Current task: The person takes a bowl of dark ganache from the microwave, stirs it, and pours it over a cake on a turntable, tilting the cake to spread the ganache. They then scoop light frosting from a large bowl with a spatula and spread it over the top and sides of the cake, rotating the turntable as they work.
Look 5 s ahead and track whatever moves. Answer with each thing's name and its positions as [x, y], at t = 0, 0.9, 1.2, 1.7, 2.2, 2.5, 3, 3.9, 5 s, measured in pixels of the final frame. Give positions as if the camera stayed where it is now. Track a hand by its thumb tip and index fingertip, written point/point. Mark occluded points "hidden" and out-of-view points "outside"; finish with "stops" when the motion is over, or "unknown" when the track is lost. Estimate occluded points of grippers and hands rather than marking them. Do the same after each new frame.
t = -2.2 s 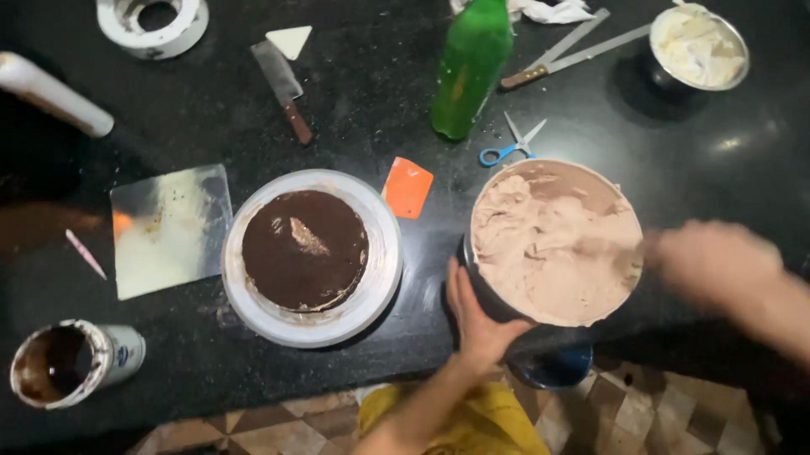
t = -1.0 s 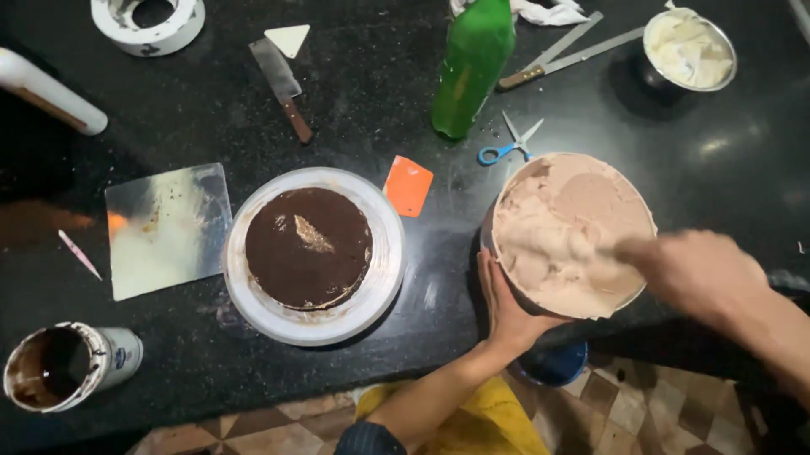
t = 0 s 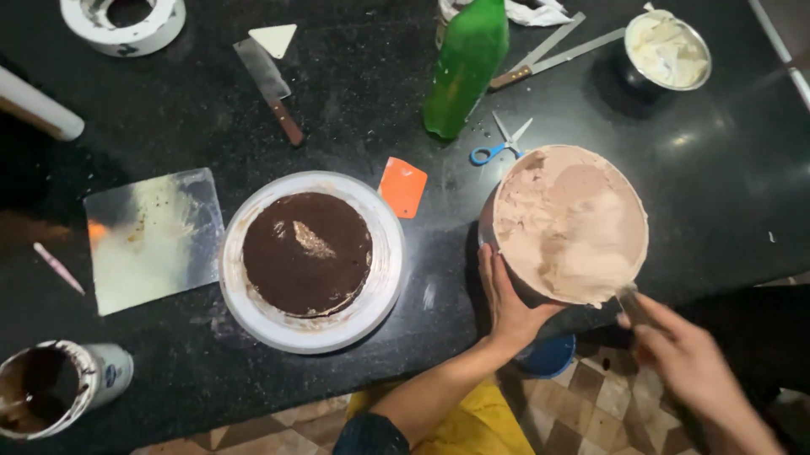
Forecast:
long metal spatula with dark handle: [637, 312] [616, 202] [643, 279] [624, 327] [367, 275] [378, 288] [393, 290] [571, 280] [360, 297]
round chocolate cake: [306, 254] [306, 254] [306, 254] [306, 254] [323, 248] [327, 256] [328, 257] [320, 255] [322, 249]
white round cake turntable: [311, 262] [311, 262] [311, 262] [311, 262] [328, 255] [332, 263] [331, 262] [319, 261] [327, 256]
large metal bowl of light frosting: [567, 229] [563, 224] [567, 225] [545, 230] stops
left hand: [565, 302]/[495, 253] [566, 300]/[500, 256] [574, 299]/[504, 262] [519, 330]/[491, 285] [286, 333]/[295, 328] [279, 328]/[291, 330] [298, 342]/[309, 344] [295, 338]/[313, 338] [307, 342]/[319, 340]
right hand: [623, 330]/[617, 300] [651, 219]/[597, 208] [637, 282]/[622, 277] [621, 330]/[612, 322] [392, 304]/[369, 271] [397, 306]/[383, 273] [436, 310]/[406, 272] [568, 296]/[559, 288] [374, 310]/[358, 280]

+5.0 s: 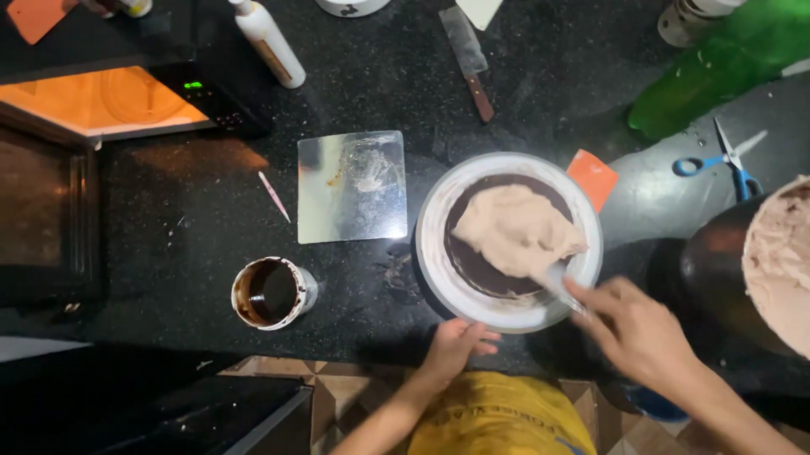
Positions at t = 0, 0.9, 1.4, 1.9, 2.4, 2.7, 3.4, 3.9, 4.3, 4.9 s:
long metal spatula with dark handle: [573, 298] [597, 293] [582, 304] [584, 299] [617, 260] [603, 279] [594, 302] [595, 293] stops
left hand: [474, 319]/[482, 320] [458, 304]/[467, 304] [474, 318]/[482, 318] [463, 308]/[474, 307] [470, 319]/[478, 323] [472, 318]/[476, 322] [490, 331]/[495, 333] [460, 300]/[462, 298] [497, 336]/[505, 344] [463, 302]/[468, 298]
right hand: [589, 316]/[574, 281] [603, 311]/[591, 278] [606, 306]/[593, 273] [600, 321]/[578, 284] [611, 315]/[596, 290] [602, 322]/[583, 282] [617, 317]/[612, 289] [613, 319]/[600, 286] [610, 321]/[597, 291] [606, 319]/[594, 290]

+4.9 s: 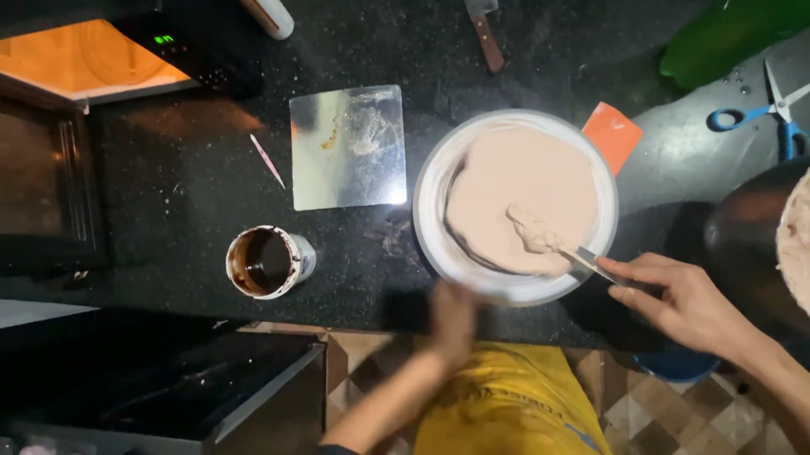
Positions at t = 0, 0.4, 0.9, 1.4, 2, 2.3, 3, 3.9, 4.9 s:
long metal spatula with dark handle: [600, 268] [600, 280] [598, 278] [595, 278] [799, 369] outside outside outside [476, 238]
round chocolate cake: [520, 201] [523, 218] [521, 217] [520, 218] [514, 216] [498, 213] [483, 213] [527, 202] [534, 199]
white round cake turntable: [515, 209] [517, 222] [516, 221] [516, 223] [511, 224] [497, 217] [489, 217] [516, 217] [521, 210]
left hand: [464, 276]/[470, 272] [499, 329]/[503, 330] [467, 283]/[474, 286] [513, 338]/[524, 344] [439, 275]/[454, 283] [465, 301]/[477, 304] [699, 378]/[695, 340] [436, 270]/[450, 265] [474, 278]/[479, 270]
right hand: [615, 298]/[604, 266] [614, 301]/[601, 268] [610, 302]/[599, 269] [605, 303]/[593, 270] [757, 385]/[785, 354] outside outside outside [508, 284]/[488, 264]

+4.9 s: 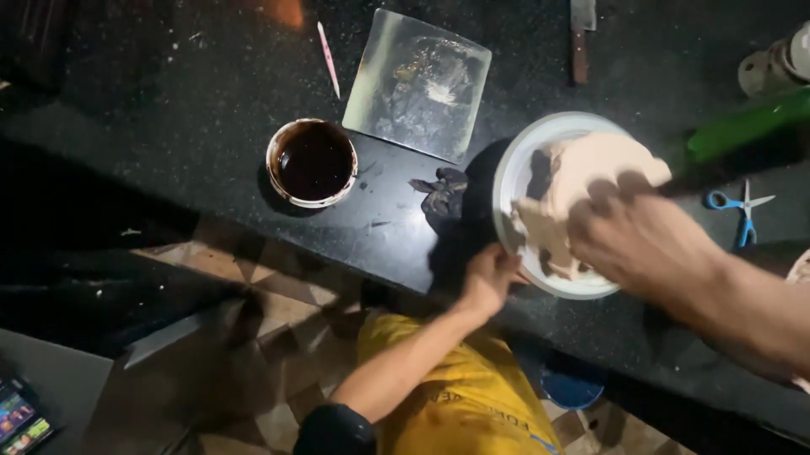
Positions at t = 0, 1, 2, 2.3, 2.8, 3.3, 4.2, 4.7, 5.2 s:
long metal spatula with dark handle: [607, 205] outside [684, 266] [599, 216] [606, 238] [621, 245] [727, 157] outside outside
round chocolate cake: [595, 200] [556, 203] [586, 206] [588, 198] [596, 199] [594, 198] [577, 209] [556, 202] [556, 202]
white round cake turntable: [577, 206] [553, 208] [570, 211] [577, 205] [576, 204] [575, 206] [565, 207] stops
left hand: [517, 253]/[519, 247] [575, 333]/[579, 323] [509, 263]/[515, 262] [516, 257]/[518, 253] [510, 243]/[515, 240] [515, 254]/[516, 254] [502, 261]/[507, 259] [617, 348]/[614, 334] [693, 385]/[679, 335]
right hand: [632, 255]/[607, 234] outside unknown

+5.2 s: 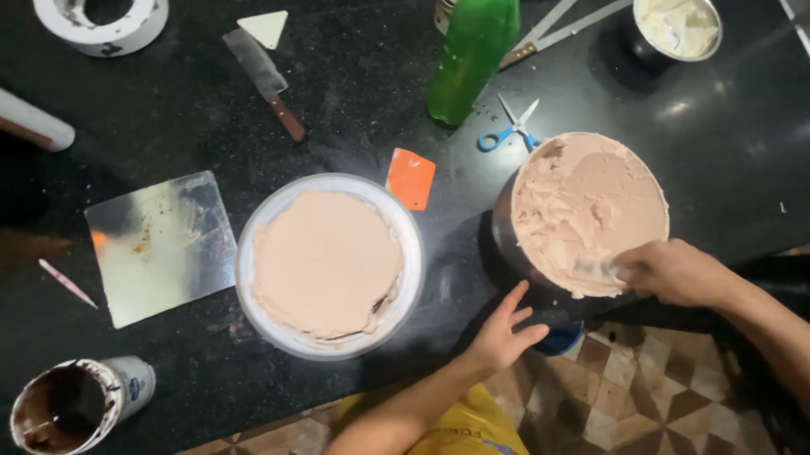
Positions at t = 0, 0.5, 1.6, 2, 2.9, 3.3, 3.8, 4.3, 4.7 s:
long metal spatula with dark handle: [623, 270] hidden [266, 299] [281, 318] [648, 268] [637, 275] [456, 246] [243, 300] [241, 305]
round chocolate cake: [327, 263] [350, 249] [338, 256] [332, 244] [313, 260] [313, 260] [332, 252] [314, 253] [324, 256]
left hand: [538, 333]/[517, 287] [322, 334]/[332, 327] [316, 327]/[324, 321] [308, 324]/[319, 321] [539, 337]/[522, 298] [547, 331]/[528, 293] [322, 332]/[331, 325] stops

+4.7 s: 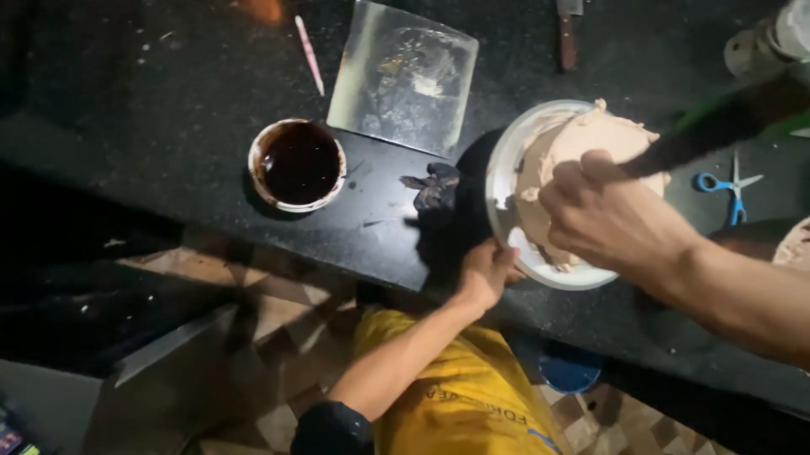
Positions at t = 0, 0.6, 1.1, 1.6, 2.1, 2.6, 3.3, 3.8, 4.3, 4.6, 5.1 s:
long metal spatula with dark handle: [595, 181] [745, 145] outside outside [732, 284] [602, 181] [608, 208] [606, 216] [589, 208] [597, 213] [590, 203]
round chocolate cake: [587, 186] [586, 196] [569, 183] [572, 180] [603, 188] [588, 186] stops
left hand: [511, 244]/[514, 242] [501, 249]/[504, 248] [488, 253]/[490, 252] [493, 256]/[495, 253] [506, 233]/[515, 232] [515, 236]/[521, 241] [510, 242]/[511, 246] [514, 240]/[519, 242] [504, 243]/[509, 241] [512, 240]/[510, 239] [514, 247]/[514, 244]
right hand: [601, 237]/[604, 227] [708, 190]/[684, 163] outside outside/[803, 341] unknown

